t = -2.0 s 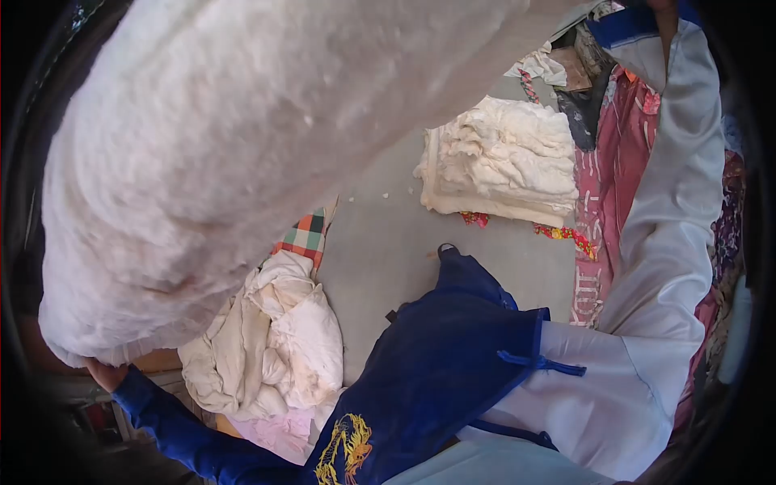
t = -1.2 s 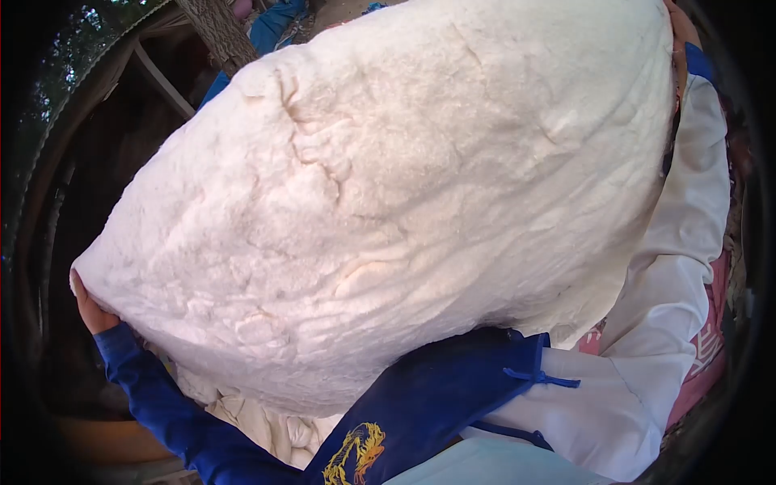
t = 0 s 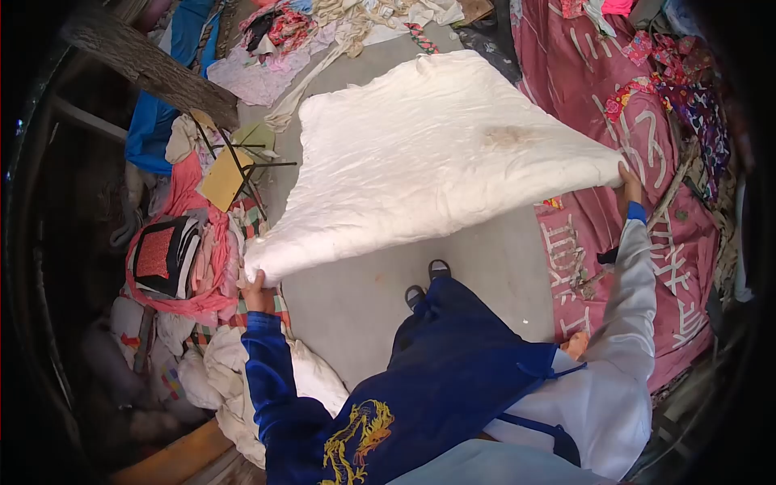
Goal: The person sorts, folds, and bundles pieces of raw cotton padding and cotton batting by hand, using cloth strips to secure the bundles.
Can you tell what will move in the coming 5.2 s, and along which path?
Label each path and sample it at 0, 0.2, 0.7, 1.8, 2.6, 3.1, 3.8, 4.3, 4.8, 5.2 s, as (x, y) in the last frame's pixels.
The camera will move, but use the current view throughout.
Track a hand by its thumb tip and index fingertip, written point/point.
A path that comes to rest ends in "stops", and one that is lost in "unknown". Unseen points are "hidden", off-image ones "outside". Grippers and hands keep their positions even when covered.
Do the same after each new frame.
white cotton batting sheet with a brown stain: (418, 164) (421, 182) (421, 178) (433, 183) (431, 199) (427, 211) (435, 227) (421, 170) (403, 117) (407, 139)
left hand: (259, 272)/(258, 262) (328, 269)/(322, 264) (339, 265)/(333, 264) (284, 300)/(296, 296) (318, 322)/(321, 314) (321, 349)/(322, 340) (331, 390)/(337, 384) (247, 265)/(255, 260) (262, 85)/(253, 97) (370, 160)/(349, 153)
right hand: (621, 162)/(616, 159) (547, 204)/(551, 199) (536, 210)/(543, 202) (608, 196)/(596, 200) (595, 233)/(592, 229) (603, 235)/(606, 238) (621, 254)/(617, 259) (606, 141)/(607, 148) (506, 2)/(515, 5) (485, 137)/(490, 128)

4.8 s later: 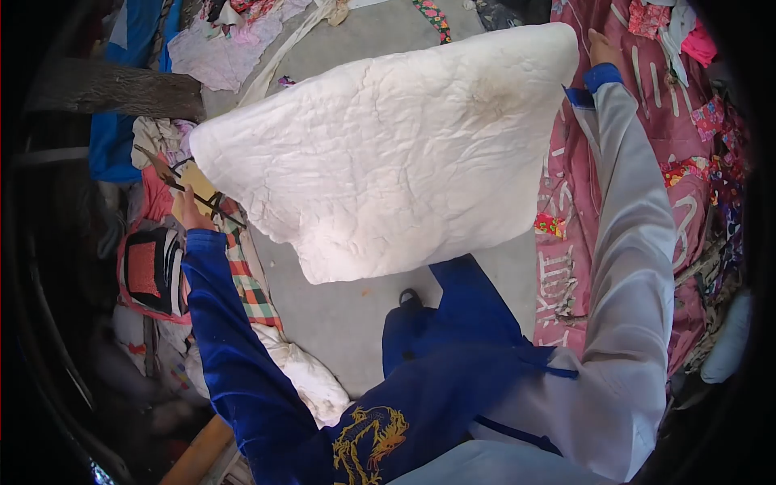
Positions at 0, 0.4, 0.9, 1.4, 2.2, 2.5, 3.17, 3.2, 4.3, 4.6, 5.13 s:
left hand: (186, 188)/(185, 187) (350, 232)/(324, 220) (379, 202)/(367, 184) (391, 193)/(379, 182) (402, 408)/(399, 411) (387, 395)/(387, 391) (442, 419)/(446, 414) (443, 418)/(447, 412) (358, 431)/(360, 428) (356, 430)/(357, 429) (357, 437)/(360, 435)
right hand: (588, 28)/(595, 32) (498, 207)/(507, 193) (432, 143)/(446, 125) (440, 145)/(452, 130) (500, 239)/(502, 241) (451, 237)/(455, 231) (296, 366)/(298, 360) (295, 367)/(297, 361) (306, 406)/(308, 401) (317, 417)/(319, 412) (327, 430)/(329, 425)

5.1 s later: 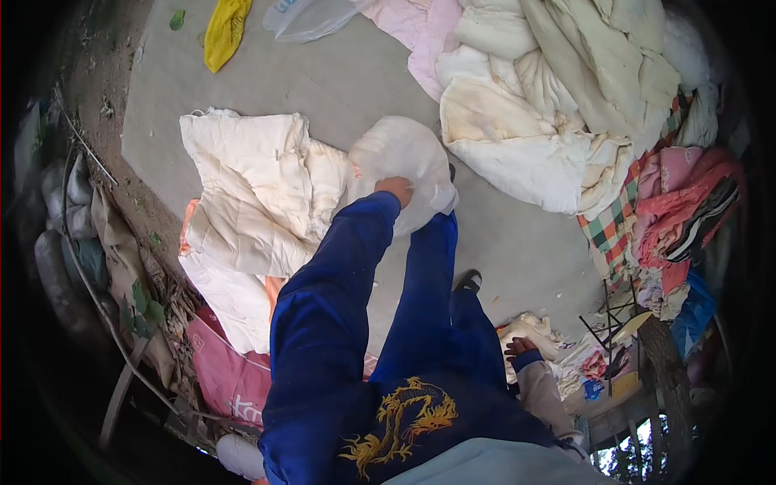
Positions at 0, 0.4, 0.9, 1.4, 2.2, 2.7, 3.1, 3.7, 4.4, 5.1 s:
large white plastic bag of cotton: (400, 167) (422, 218) (489, 361) (504, 365) (480, 387) (454, 427) (440, 426) (448, 410) (447, 390) (454, 426)
small clear plastic bag: hidden hidden hidden hidden hidden outside hidden hidden hidden (462, 194)
small wad of white cotton: hidden hidden hidden hidden hidden outside hidden hidden hidden (464, 196)
left hand: (411, 192)/(407, 191) (435, 316)/(432, 304) (460, 449)/(462, 446) (486, 443)/(479, 437) (456, 482)/(455, 476) outside outside (478, 457)/(483, 455) (483, 452)/(486, 446) (447, 463)/(452, 460)
right hand: (517, 340)/(513, 338) (483, 348)/(482, 336) (473, 442)/(482, 435) (510, 418)/(511, 408) (493, 417)/(497, 415) (460, 444)/(461, 443) (432, 443)/(435, 445) (419, 441)/(420, 440) (387, 415)/(388, 416) (432, 458)/(434, 458)

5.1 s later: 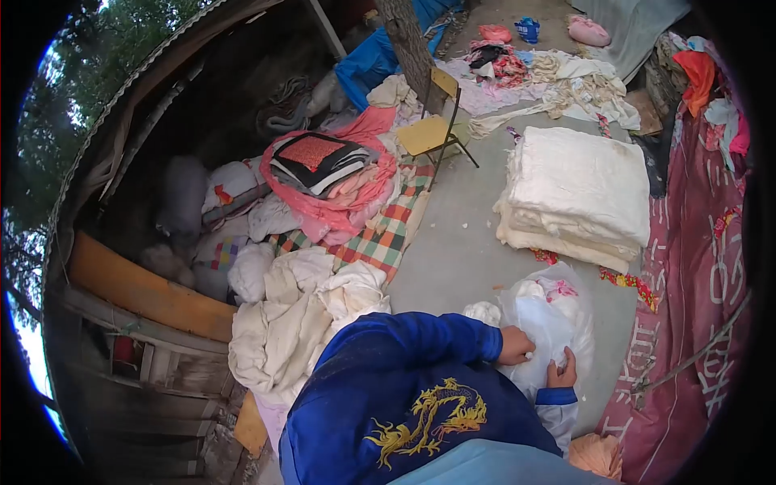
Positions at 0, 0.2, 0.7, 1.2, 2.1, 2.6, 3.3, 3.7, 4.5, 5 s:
large white plastic bag of cotton: (548, 321) (537, 320) (477, 311) (515, 342) (520, 465) (617, 461) hidden hidden (642, 435) (642, 435)
small clear plastic bag: (483, 314) (483, 314) (483, 314) (483, 314) (483, 314) (483, 314) (483, 314) (517, 360) (537, 400) (582, 401)
small wad of white cotton: (483, 314) (483, 314) (483, 314) (483, 314) (483, 314) (483, 314) (483, 314) (503, 357) (519, 363) (574, 380)
left hand: (526, 359)/(524, 351) (514, 365)/(512, 359) (501, 360)/(495, 358) (502, 372)/(509, 371) (452, 370)/(452, 364) (438, 365)/(434, 363) (486, 354)/(485, 352) (481, 354)/(481, 349) (542, 351)/(542, 352) (585, 392)/(594, 386)
right hand: (552, 363)/(566, 349) (525, 372)/(556, 342) (479, 363)/(504, 328) (495, 371)/(501, 369) outside (622, 473)/(622, 474) (508, 372)/(502, 377) (518, 361)/(515, 360) (563, 417)/(557, 414) (594, 461)/(609, 470)

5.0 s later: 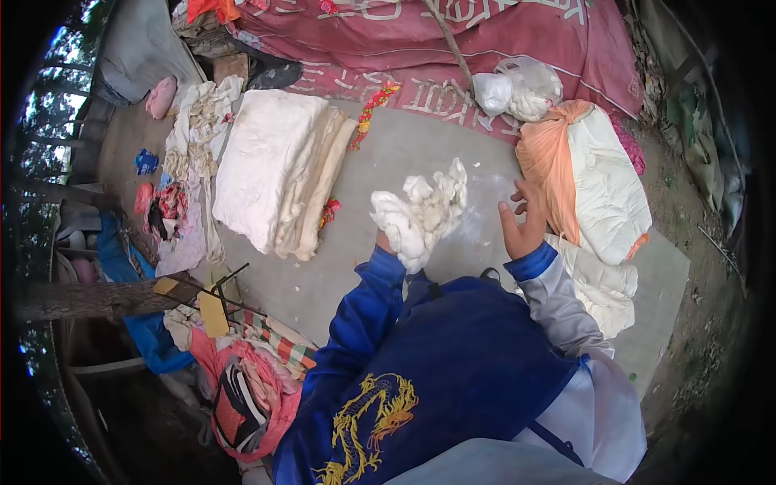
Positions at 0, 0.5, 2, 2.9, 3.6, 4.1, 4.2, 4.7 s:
small clear plastic bag: (424, 224) (358, 229) (268, 322) (303, 307) (351, 294) (424, 229) (436, 231) (583, 197)
small wad of white cotton: (420, 216) (399, 205) (244, 180) stops
left hand: (413, 223)/(408, 211) (329, 227)/(342, 224) (253, 318)/(255, 317) (291, 313)/(283, 321) (345, 300)/(339, 318) (415, 231)/(420, 230) (427, 235)/(430, 231) (578, 183)/(580, 194)
right hand: (495, 210)/(517, 179) (393, 216)/(385, 203) (271, 233)/(276, 231) (288, 312)/(290, 317) (346, 304)/(346, 300) (309, 269)/(310, 262) (299, 268)/(299, 265) (370, 254)/(370, 256)

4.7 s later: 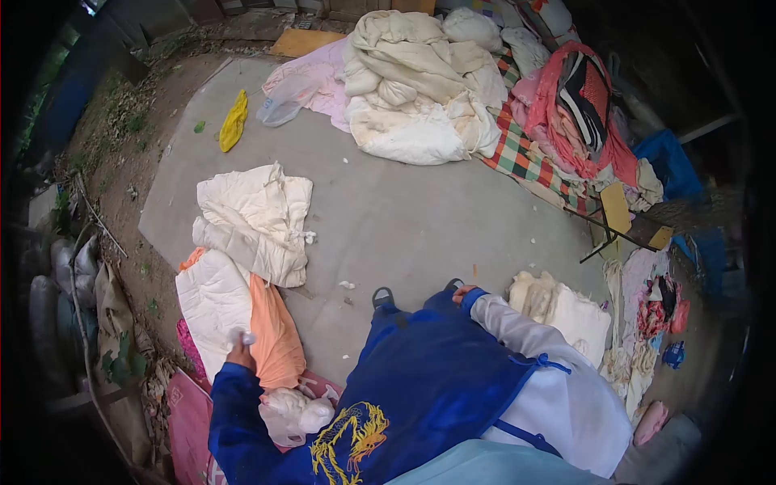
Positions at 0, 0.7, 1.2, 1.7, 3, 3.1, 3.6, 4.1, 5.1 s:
crumpled white cotton padding with yellow stains: (422, 130) (422, 130) (422, 130) (422, 130) (422, 130) (422, 130) (422, 130) (440, 138) (463, 82)
left hand: (247, 354)/(246, 344) (379, 286)/(379, 281) (433, 224)/(431, 224) (443, 170)/(439, 171) (520, 107)/(517, 111) (534, 116)/(529, 120) (518, 121)/(513, 124) (492, 128)/(490, 127) (458, 132)/(449, 134)
right hand: (454, 299)/(454, 296) (484, 296)/(484, 293) (513, 319)/(512, 319) (509, 281)/(509, 283) (573, 138)/(570, 140) (568, 146)/(566, 148) (541, 144)/(540, 146) (484, 112)/(491, 115) (518, 61)/(515, 62)

